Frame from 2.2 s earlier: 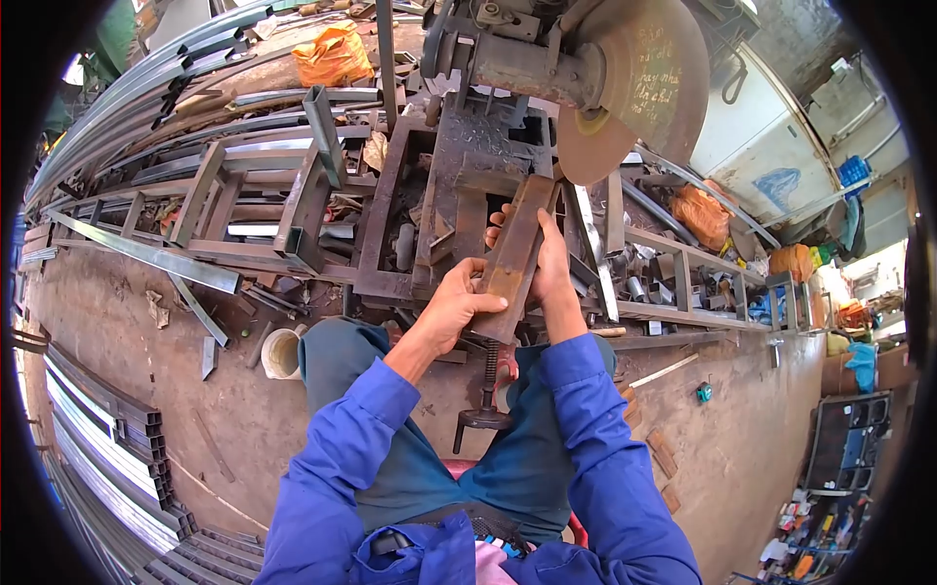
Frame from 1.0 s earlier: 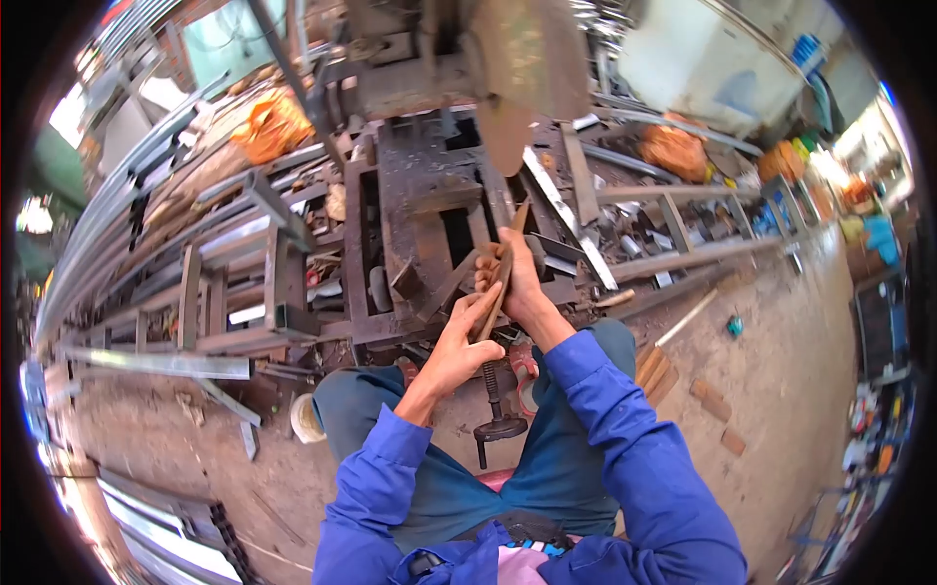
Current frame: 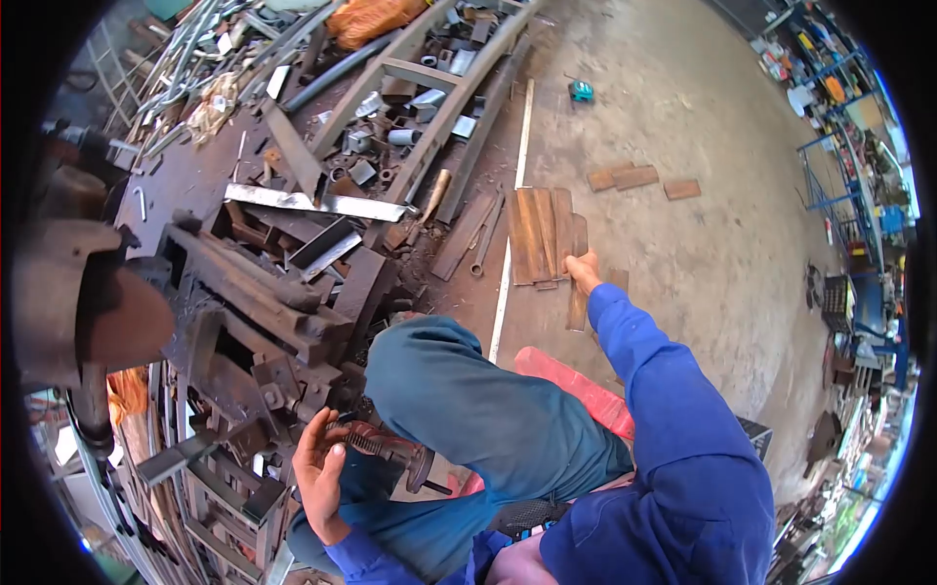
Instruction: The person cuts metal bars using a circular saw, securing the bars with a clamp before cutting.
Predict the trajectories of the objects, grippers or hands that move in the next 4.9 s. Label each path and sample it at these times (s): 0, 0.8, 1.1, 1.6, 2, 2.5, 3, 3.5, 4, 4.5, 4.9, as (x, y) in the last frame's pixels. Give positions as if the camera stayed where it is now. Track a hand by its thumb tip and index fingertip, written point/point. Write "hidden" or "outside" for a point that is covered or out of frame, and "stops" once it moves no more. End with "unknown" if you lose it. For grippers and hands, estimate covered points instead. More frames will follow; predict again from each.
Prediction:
rusty flat steel bar: (463, 235) (463, 235) (465, 234) (475, 239) (482, 211) (350, 385) (280, 501) (206, 413) (236, 417) (244, 434) (220, 418)
left hand: (343, 447)/(326, 411) (369, 411)/(355, 385) (364, 402)/(352, 387) (364, 405)/(351, 386) (366, 434)/(352, 402) (322, 532)/(361, 468) (360, 577)/(354, 518) (255, 473)/(225, 432) (251, 467)/(239, 426) (259, 483)/(260, 458) (283, 490)/(228, 450)
right hand: (566, 263)/(573, 251) (477, 268)/(479, 254) (444, 239)/(477, 220) (462, 241)/(482, 238) (478, 213)/(471, 200) (355, 397)/(307, 386) (229, 517)/(231, 500) (169, 419)/(179, 405) (188, 400)/(204, 394) (196, 403)/(206, 412) (178, 396)/(187, 405)

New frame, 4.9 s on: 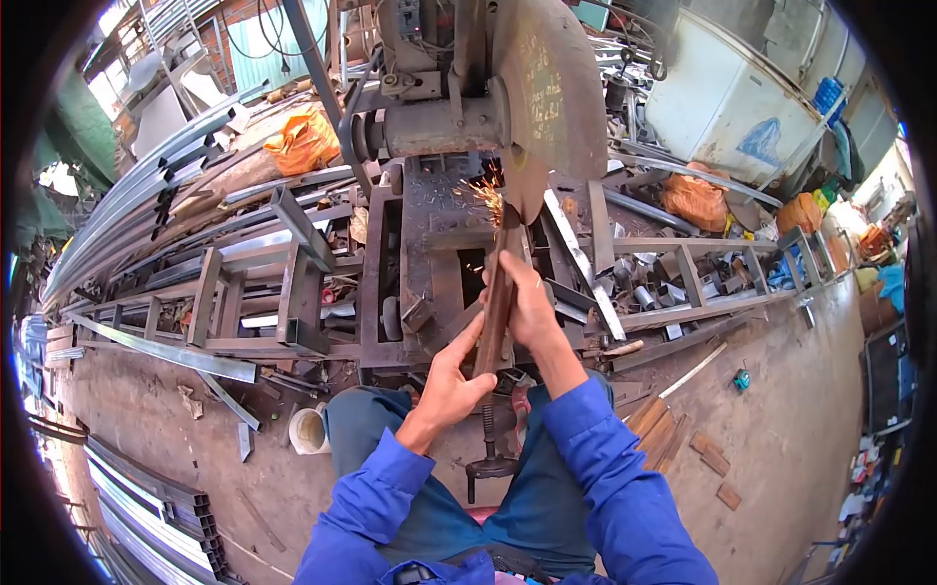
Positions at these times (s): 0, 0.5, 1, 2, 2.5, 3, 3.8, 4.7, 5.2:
rusty flat steel bar: (498, 297) (499, 297) (495, 301) (484, 327) (412, 343) (485, 345) (515, 316) (483, 333) (505, 320)
left hand: (494, 380)/(483, 315) (484, 370)/(490, 311) (498, 375)/(488, 311) (454, 374)/(456, 324) (418, 319)/(393, 295) (468, 281)/(496, 306) (512, 276)/(515, 272) (471, 311)/(490, 325) (499, 323)/(510, 322)
right hand: (508, 253)/(488, 260) (501, 259)/(490, 262) (504, 261)/(481, 266) (502, 285)/(468, 291) (469, 357)/(468, 376) (477, 289)/(478, 291) (516, 251)/(502, 268) (489, 271)/(482, 290) (520, 248)/(493, 259)

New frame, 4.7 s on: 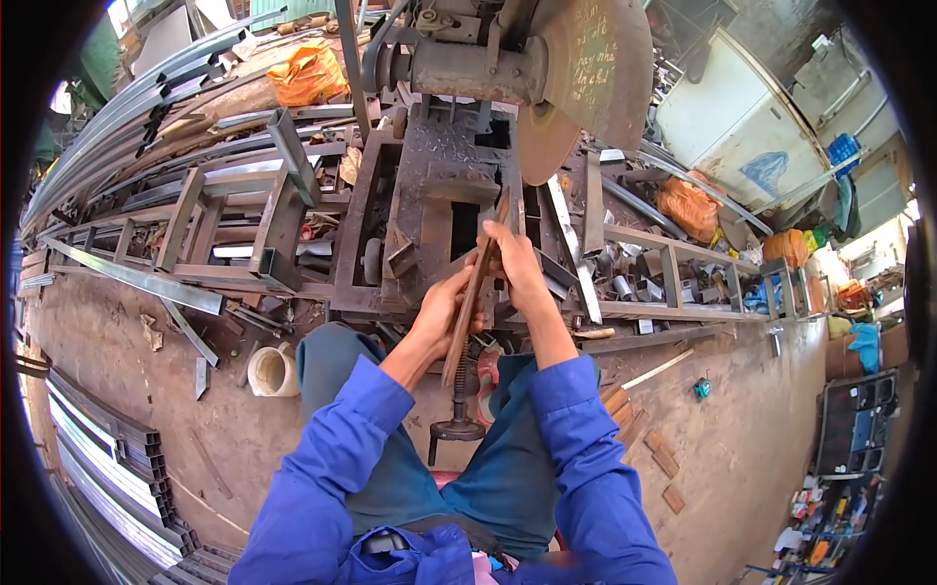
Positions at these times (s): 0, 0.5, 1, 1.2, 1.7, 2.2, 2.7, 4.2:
rusty flat steel bar: (474, 287) (495, 276) (488, 278) (484, 282) (493, 276) (510, 233) (511, 235) (603, 433)
left hand: (466, 261)/(483, 280) (497, 277)/(506, 279) (511, 289)/(502, 259) (507, 285)/(502, 260) (519, 280)/(513, 252) (504, 280)/(506, 238) (503, 281)/(497, 237) (423, 328)/(426, 315)
right hand: (492, 223)/(479, 243) (529, 206)/(496, 213) (531, 217)/(499, 218) (526, 216)/(498, 221) (530, 213)/(503, 218) (516, 209)/(502, 221) (509, 219)/(492, 222) (623, 418)/(624, 420)

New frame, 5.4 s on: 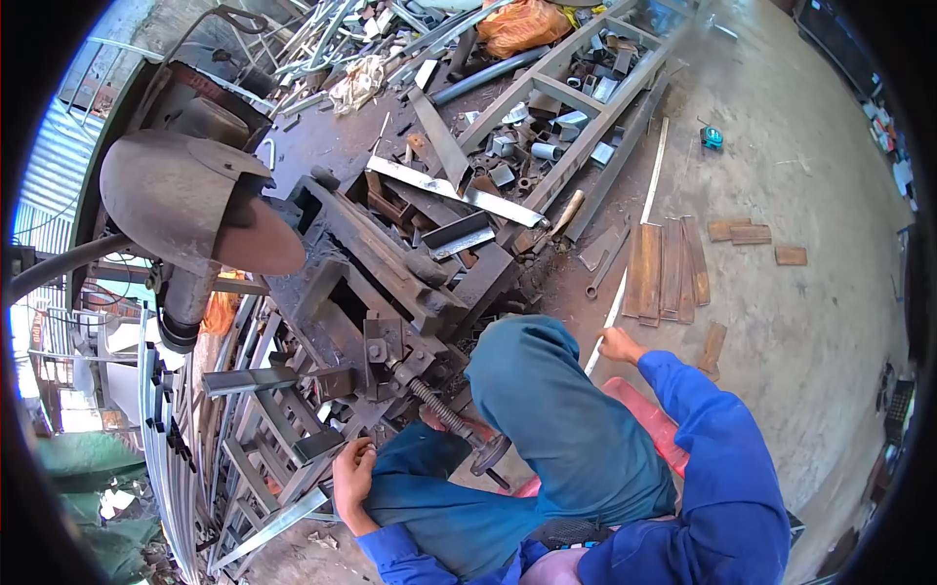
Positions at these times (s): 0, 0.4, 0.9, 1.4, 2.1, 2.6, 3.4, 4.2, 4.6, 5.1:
rusty flat steel bar: (488, 187) (488, 187) (500, 200) (602, 234) (368, 431) (301, 380) (316, 371) (300, 385) (319, 376) (313, 433)
left hand: (372, 454)/(369, 441) (370, 445)/(368, 435) (368, 423)/(366, 416) (367, 425)/(363, 415) (377, 473)/(410, 450) (342, 427)/(337, 384) (363, 412)/(337, 368) (379, 439)/(341, 397) (382, 434)/(345, 389) (319, 465)/(286, 443)
right hand: (601, 347)/(596, 338) (544, 261)/(543, 254) (514, 233)/(523, 221) (644, 289)/(633, 289) (368, 381)/(351, 405) (301, 325)/(304, 345) (318, 310)/(333, 339) (293, 327)/(297, 344) (313, 323)/(325, 335) (349, 370)/(352, 368)

